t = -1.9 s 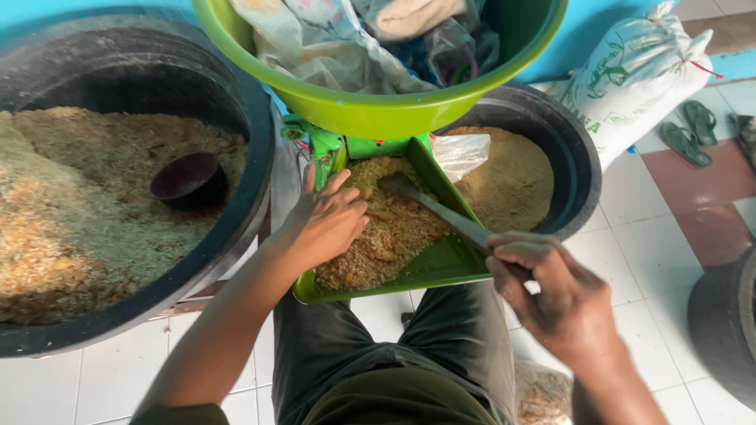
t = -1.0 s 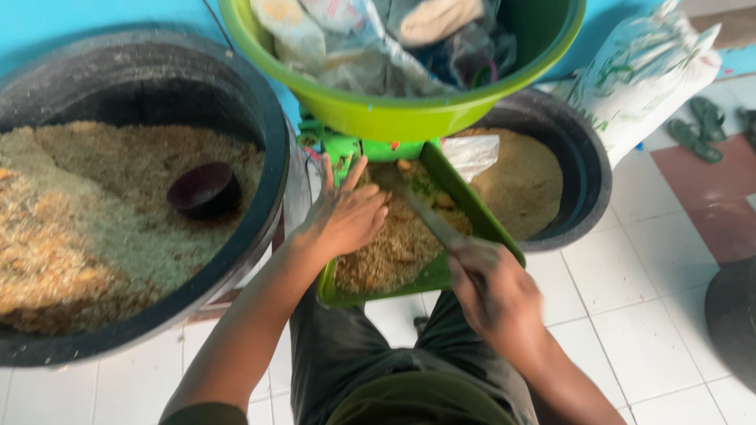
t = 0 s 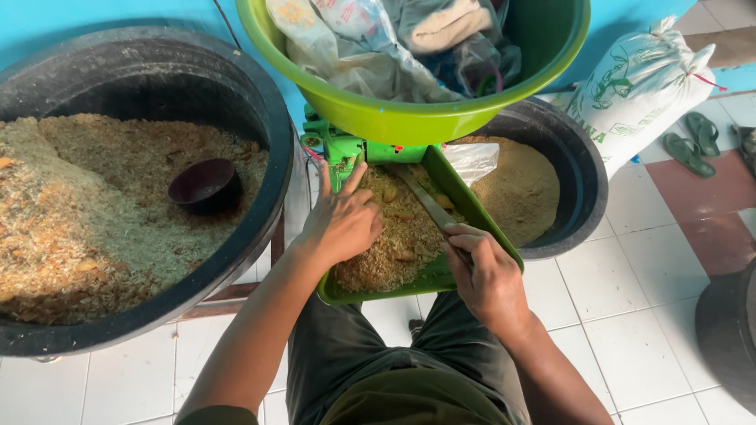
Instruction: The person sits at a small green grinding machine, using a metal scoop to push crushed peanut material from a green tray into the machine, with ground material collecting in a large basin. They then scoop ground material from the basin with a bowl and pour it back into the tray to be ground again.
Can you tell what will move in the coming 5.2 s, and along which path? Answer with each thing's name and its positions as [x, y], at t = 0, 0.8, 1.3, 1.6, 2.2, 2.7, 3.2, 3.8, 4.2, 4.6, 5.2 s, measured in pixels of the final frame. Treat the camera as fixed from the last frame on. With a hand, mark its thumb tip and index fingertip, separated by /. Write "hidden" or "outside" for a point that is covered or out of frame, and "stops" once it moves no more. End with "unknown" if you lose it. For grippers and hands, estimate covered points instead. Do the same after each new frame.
long flat metal scoop: [432, 209] [427, 216] [473, 222] [463, 223] [433, 213] [448, 230] [427, 226] [504, 241] [477, 232] [444, 214] [513, 264]
left hand: [377, 219]/[366, 217] [372, 224]/[365, 219] [364, 217]/[380, 208] [364, 217]/[376, 206] [361, 215]/[372, 213] [362, 216]/[371, 216] [361, 221]/[371, 212] [368, 218]/[398, 202] [368, 219]/[396, 207] [367, 222]/[391, 209] [408, 186]/[415, 190]
right hand: [452, 249]/[466, 242] [441, 265]/[452, 257] [510, 276]/[522, 262] [497, 269]/[515, 263] [450, 255]/[463, 252] [484, 273]/[500, 268] [446, 260]/[463, 258] [552, 279]/[579, 276] [518, 266]/[536, 261] [469, 254]/[479, 249] [564, 313]/[596, 311]

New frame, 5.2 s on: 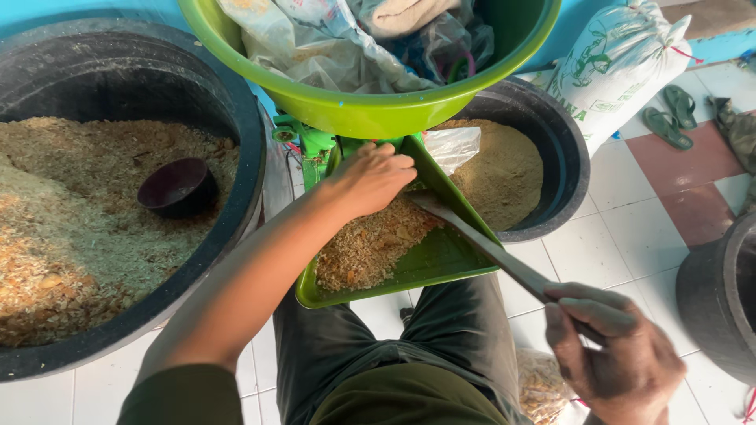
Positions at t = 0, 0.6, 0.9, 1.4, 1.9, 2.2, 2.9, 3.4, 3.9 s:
long flat metal scoop: [496, 255] [436, 206] [448, 229] [414, 218] [497, 234] [574, 280] [435, 204] [440, 210] [406, 245]
left hand: [389, 177]/[397, 180] [331, 196]/[328, 204] [342, 190]/[340, 192] [330, 198]/[346, 179] [375, 248]/[392, 244] [400, 231]/[398, 230] [332, 240]/[334, 238] stops
right hand: [549, 301]/[580, 298] [451, 243]/[463, 235] [470, 273]/[487, 269] [433, 262]/[447, 259] [568, 284]/[583, 275] [638, 307]/[656, 297] [463, 247]/[475, 237] [472, 252]/[484, 241] [423, 287]/[437, 279]

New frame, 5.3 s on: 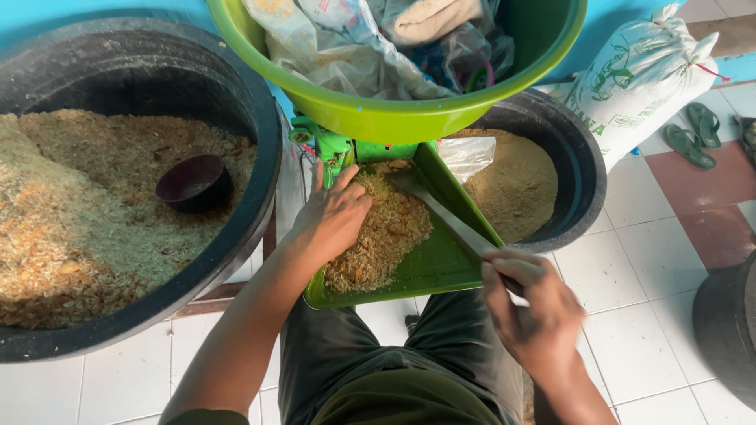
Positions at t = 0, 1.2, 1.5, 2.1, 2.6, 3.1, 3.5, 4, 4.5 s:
long flat metal scoop: [457, 227] [460, 225] [429, 210] [467, 225] [464, 219] [463, 220] [464, 230] [536, 277] [456, 231]
left hand: [355, 210]/[360, 207] [361, 198]/[366, 200] [356, 212]/[356, 213] [357, 215]/[360, 214] [358, 216]/[360, 213] [358, 213]/[360, 211] [360, 216]/[362, 214] [370, 255]/[366, 250] [351, 244]/[347, 252]
right hand: [485, 270]/[503, 264] [497, 274]/[510, 266] [455, 256]/[469, 247] [503, 269]/[524, 266] [501, 258]/[524, 262] [496, 245]/[517, 248] [488, 258]/[508, 259] [603, 336]/[636, 331] [493, 268]/[517, 265]

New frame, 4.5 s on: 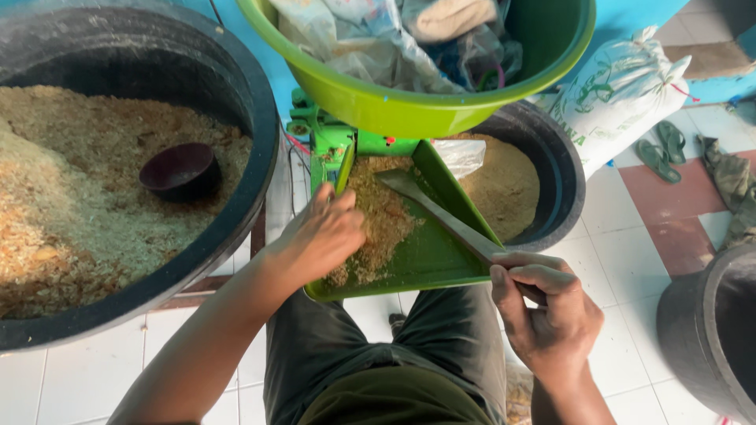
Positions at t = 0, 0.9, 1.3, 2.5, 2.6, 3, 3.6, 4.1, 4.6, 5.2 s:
long flat metal scoop: [456, 228] [478, 257] [441, 317] [410, 211] [413, 222] [406, 213] [440, 211] [470, 233] [452, 224] [431, 225]
left hand: [345, 239]/[341, 247] [365, 243]/[368, 217] [347, 239]/[350, 226] [354, 218]/[349, 217] [355, 215]/[349, 215] [353, 214]/[355, 208] [354, 208]/[354, 209] [361, 203]/[366, 206] [356, 203]/[357, 205] [351, 203]/[353, 209]
right hand: [490, 265]/[515, 262] [545, 300]/[563, 286] [513, 353]/[540, 331] [436, 253]/[451, 251] [432, 255]/[450, 256] [424, 262]/[439, 259] [457, 253]/[470, 249] [506, 282]/[520, 276] [474, 256]/[493, 257] [457, 272]/[476, 271]

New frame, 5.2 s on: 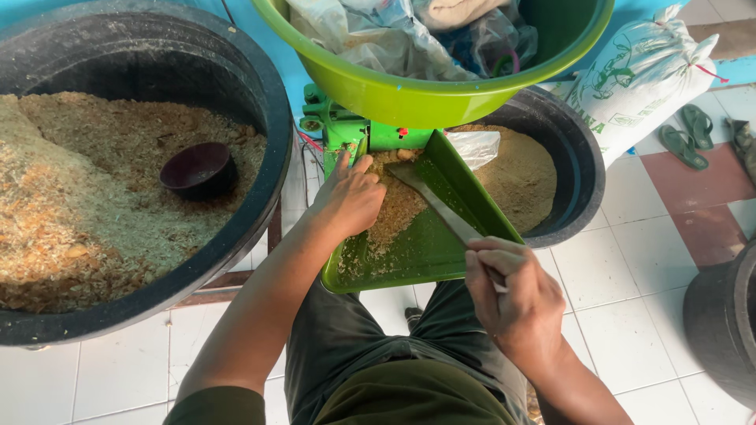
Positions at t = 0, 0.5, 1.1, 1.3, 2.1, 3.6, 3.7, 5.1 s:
long flat metal scoop: [446, 216] [440, 219] [456, 220] [469, 209] [457, 228] [430, 203] [443, 205] [435, 206]
left hand: [365, 197]/[368, 203] [360, 202]/[359, 210] [363, 206]/[363, 207] [363, 205]/[363, 206] [363, 207]/[364, 207] [363, 248]/[359, 239] [355, 240]/[358, 235] [365, 242]/[368, 234]
right hand: [474, 263]/[493, 262] [461, 256]/[482, 257] [483, 262]/[504, 262] [501, 256]/[521, 254] [482, 275]/[506, 275] [450, 247]/[464, 246] [469, 246]/[481, 241] [458, 249]/[468, 241]

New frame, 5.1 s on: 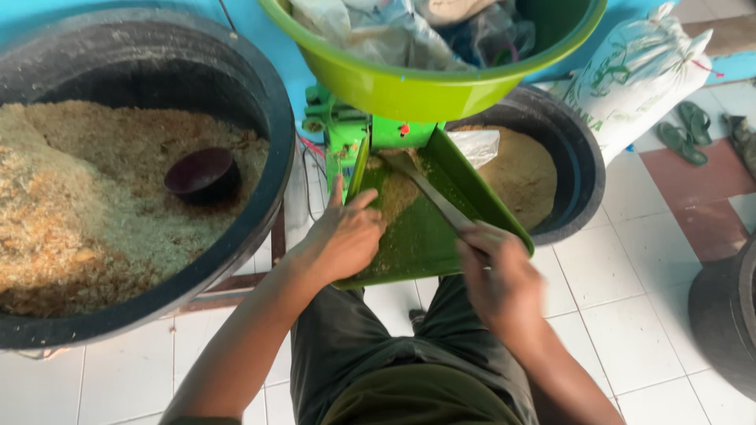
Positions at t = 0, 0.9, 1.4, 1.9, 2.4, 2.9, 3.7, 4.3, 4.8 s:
long flat metal scoop: [438, 202] [464, 203] [509, 261] [430, 221] [453, 194] [434, 202] [452, 193] [434, 199] [451, 195]
left hand: [369, 242]/[371, 233] [371, 215]/[376, 210] [367, 234]/[371, 230] [370, 232]/[377, 225] [370, 233]/[377, 225] [373, 232]/[382, 224] [373, 239]/[384, 230] stops
right hand: [462, 244]/[472, 235] [479, 232]/[496, 230] [566, 302]/[598, 294] [453, 268]/[468, 265] [474, 236]/[486, 229] [466, 252]/[476, 246] [475, 243]/[487, 234] [461, 257]/[470, 244] [482, 255]/[489, 246]

